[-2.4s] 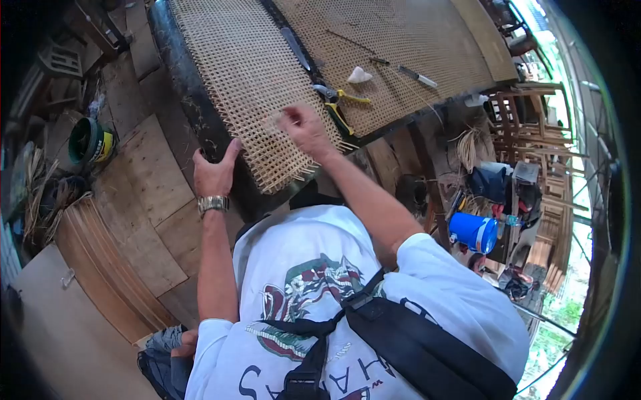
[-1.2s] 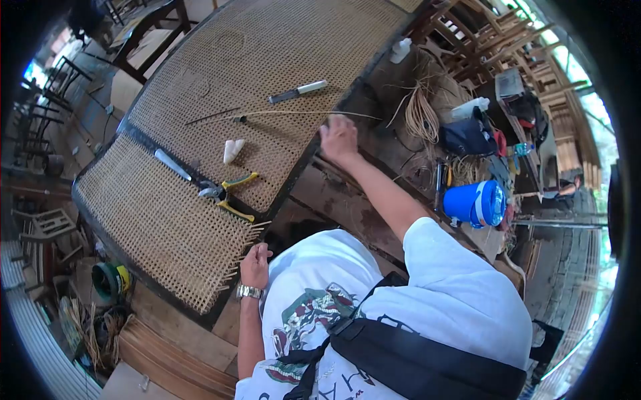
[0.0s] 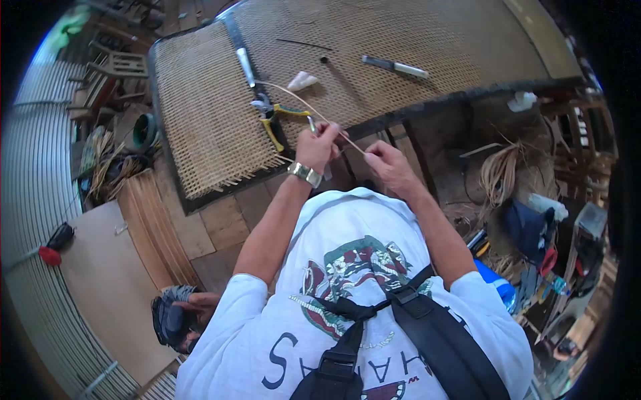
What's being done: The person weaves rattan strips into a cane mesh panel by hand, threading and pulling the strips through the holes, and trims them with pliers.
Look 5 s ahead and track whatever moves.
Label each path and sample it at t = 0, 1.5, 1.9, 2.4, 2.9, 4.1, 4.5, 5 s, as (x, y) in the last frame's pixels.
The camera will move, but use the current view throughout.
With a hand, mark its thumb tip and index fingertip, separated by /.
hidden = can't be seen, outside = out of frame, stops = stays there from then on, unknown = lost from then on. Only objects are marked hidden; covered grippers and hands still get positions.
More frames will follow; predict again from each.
thin rattan strip: (319, 114) (323, 144) (272, 174) (197, 224) (224, 207) (255, 185) (236, 198) (217, 217)
yellow-handled pliers: (272, 114) (272, 114) (272, 114) (272, 114) (272, 114) (272, 114) (265, 113) (261, 106)
small flat metal weaving tool: (317, 135) (141, 140) (160, 255) (210, 272) (217, 285) (240, 205) (235, 230) (226, 253)
left hand: (337, 125)/(338, 131) (147, 123)/(147, 121) (137, 247)/(140, 242) (199, 251)/(198, 254) (212, 264)/(210, 269) (247, 201)/(251, 194) (245, 221)/(248, 219) (234, 242)/(236, 238)
right hand: (367, 156)/(367, 160) (412, 171)/(414, 173) (302, 97)/(294, 74) (223, 192)/(232, 205) (235, 140)/(249, 117) (257, 157)/(249, 162) (255, 134)/(268, 102) (258, 124)/(257, 100)

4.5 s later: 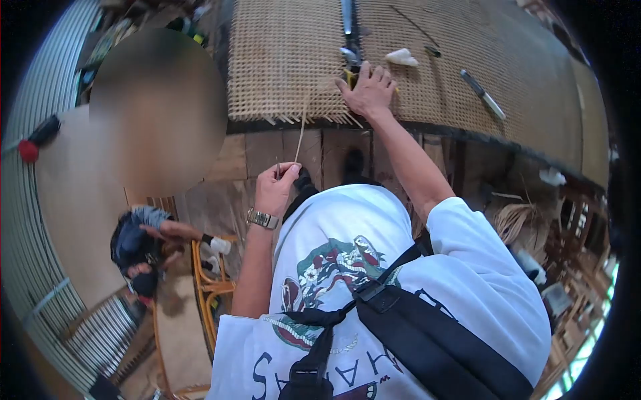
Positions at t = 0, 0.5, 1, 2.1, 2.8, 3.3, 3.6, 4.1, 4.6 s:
thin rattan strip: (301, 140) (271, 152) (207, 175) (263, 179) (352, 155) (219, 159) (148, 195) (364, 122) hidden
yellow-handled pliers: (353, 66) (358, 59) (248, 193) (389, 94) stops
white wax lump: (402, 58) (402, 58) (402, 58) (391, 55) (331, 136) (239, 166) (491, 134) (317, 150) (475, 138)
small flat metal weaving tool: (278, 174) (257, 196) (209, 213) (225, 187) (273, 150) (184, 167) (208, 162) (267, 153) (123, 229)
left hand: (297, 169)/(297, 167) (274, 188)/(274, 183) (221, 202)/(223, 199) (244, 177)/(239, 183) (307, 147)/(302, 150) (206, 153)/(203, 158) (146, 207)/(148, 212) (295, 143)/(297, 141) (121, 205)/(125, 209)
right hand: (338, 82)/(367, 59) (352, 75)/(361, 51) (240, 206)/(237, 198) (395, 61)/(392, 46) (328, 156)/(340, 126) (251, 143)/(235, 145) (506, 140)/(487, 117) (333, 122)/(303, 124) (493, 141)/(483, 139)

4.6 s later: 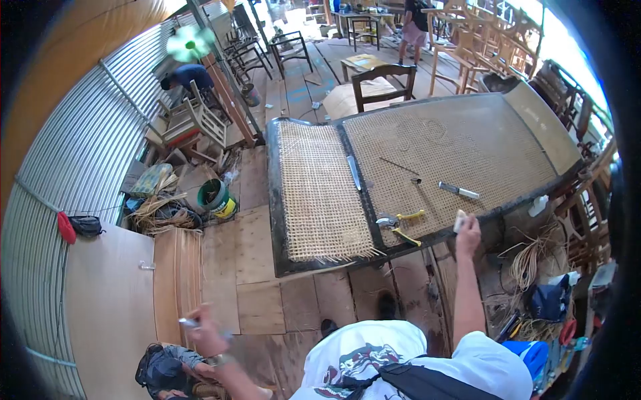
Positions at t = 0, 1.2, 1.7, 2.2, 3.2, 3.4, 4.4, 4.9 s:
thin rattan strip: hidden (341, 283) (372, 269) (374, 255) (357, 305) (354, 303) (335, 290) (358, 306)
white wax lump: (460, 221) (366, 254) (371, 238) (371, 270) (389, 200) stops
small flat metal weaving tool: (198, 326) (319, 307) hidden hidden hidden hidden (233, 296) (287, 294)
left hand: (202, 306)/(204, 311) (329, 301)/(331, 305) (371, 302)/(373, 307) (365, 278)/(366, 288) (348, 319)/(345, 324) (352, 294)/(349, 299) (240, 280)/(239, 282) (339, 291)/(335, 292)
right hand: (470, 213)/(465, 218) (369, 243)/(354, 249) (374, 228)/(371, 235) (374, 273)/(360, 274) (360, 236)/(360, 227) (357, 283)/(353, 282) (391, 292)/(392, 294) (400, 297)/(407, 280)

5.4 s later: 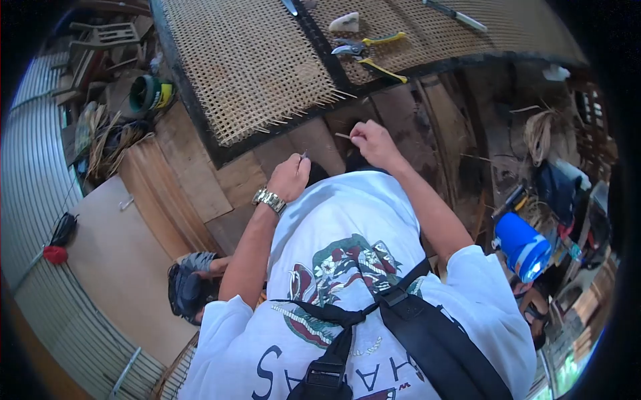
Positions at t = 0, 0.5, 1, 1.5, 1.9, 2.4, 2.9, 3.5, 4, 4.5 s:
thin rattan strip: (343, 136) (358, 121) (370, 109) hidden hidden hidden hidden (248, 4) (194, 17) (230, 23)
yellow-handled pliers: (365, 52) (365, 52) (365, 52) (365, 52) (365, 52) (347, 51) (371, 52) outside outside outside
small flat metal weaving tool: (302, 158) (245, 122) (277, 102) (247, 81) (152, 38) (158, 29) (160, 26) (159, 32) (155, 27) (159, 17)
left hand: (305, 160)/(300, 166) (242, 123)/(241, 127) (287, 101)/(273, 108) (261, 85)/(254, 92) (166, 29)/(157, 38) (168, 21)/(161, 24) (169, 20)/(164, 25) (171, 27)/(167, 32) (167, 21)/(162, 27) (164, 19)/(158, 22)
right hand: (356, 137)/(354, 135) (305, 110)/(303, 108) (309, 106)/(310, 105) (308, 96)/(310, 98) (313, 47)/(314, 49) (328, 28)/(342, 14) (344, 49)/(344, 34) outside (215, 11)/(218, 14) (294, 30)/(301, 35)

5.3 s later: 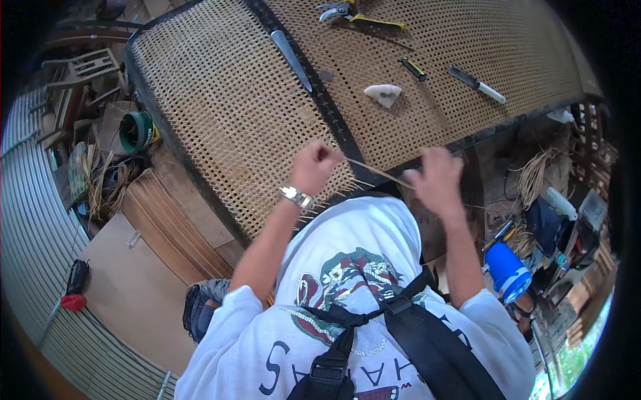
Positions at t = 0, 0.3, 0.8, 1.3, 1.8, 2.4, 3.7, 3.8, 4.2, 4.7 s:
thin rattan strip: (379, 172) (337, 145) (315, 105) (314, 103) (361, 100) (389, 101) (379, 116) (379, 117) (380, 116) (369, 115)
small flat metal weaving tool: hidden hidden (302, 112) hidden hidden hidden (273, 97) (283, 104) (287, 105) (291, 106)
left hand: (337, 157)/(333, 158) (324, 147)/(320, 149) (296, 112)/(287, 114) (300, 111)/(294, 110) (280, 99)/(259, 111) (290, 105)/(283, 107) (273, 97)/(260, 105) (281, 103)/(269, 109) (287, 101)/(276, 104) (291, 101)/(274, 110)
right hand: (411, 171)/(422, 151) (348, 150)/(350, 150) (327, 103)/(331, 102) (324, 103)/(325, 103) (298, 101)/(295, 103) (321, 96)/(325, 95) (303, 99)/(307, 94) (309, 99)/(313, 98) (315, 91)/(317, 93) (300, 104)/(302, 101)

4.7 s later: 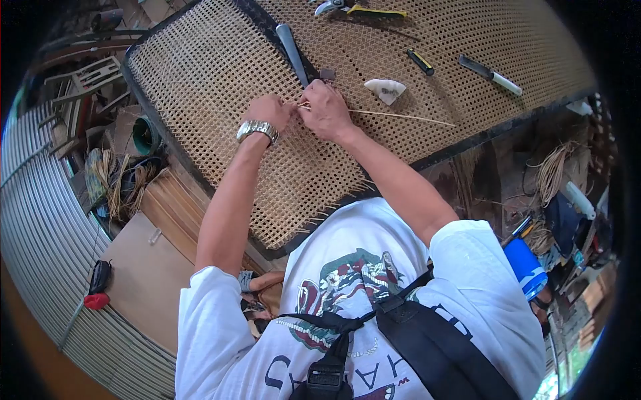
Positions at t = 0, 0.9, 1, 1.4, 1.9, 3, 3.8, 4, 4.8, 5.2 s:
thin rattan strip: (376, 113) (380, 114) (380, 114) (374, 113) (373, 113) (369, 112) (361, 113) (348, 111) (268, 102) (237, 103)
small flat metal weaving tool: (293, 108) (281, 110) (281, 110) (284, 111) hidden hidden hidden hidden (141, 114) hidden
left hand: (293, 103)/(277, 113) (276, 106)/(268, 111) (276, 107)/(267, 111) (277, 110)/(269, 119) (245, 103)/(230, 107) (269, 103)/(262, 107) (255, 100)/(239, 104) (191, 89)/(181, 109) (159, 98)/(165, 106) (152, 97)/(151, 107)
right hand: (302, 106)/(304, 103) (304, 96)/(309, 95) (306, 94)/(310, 94) (301, 104)/(306, 106) (295, 104)/(296, 98) (291, 94)/(298, 95) (287, 106)/(289, 103) (285, 110)/(284, 97) (178, 101)/(182, 105) (256, 118)/(251, 111)

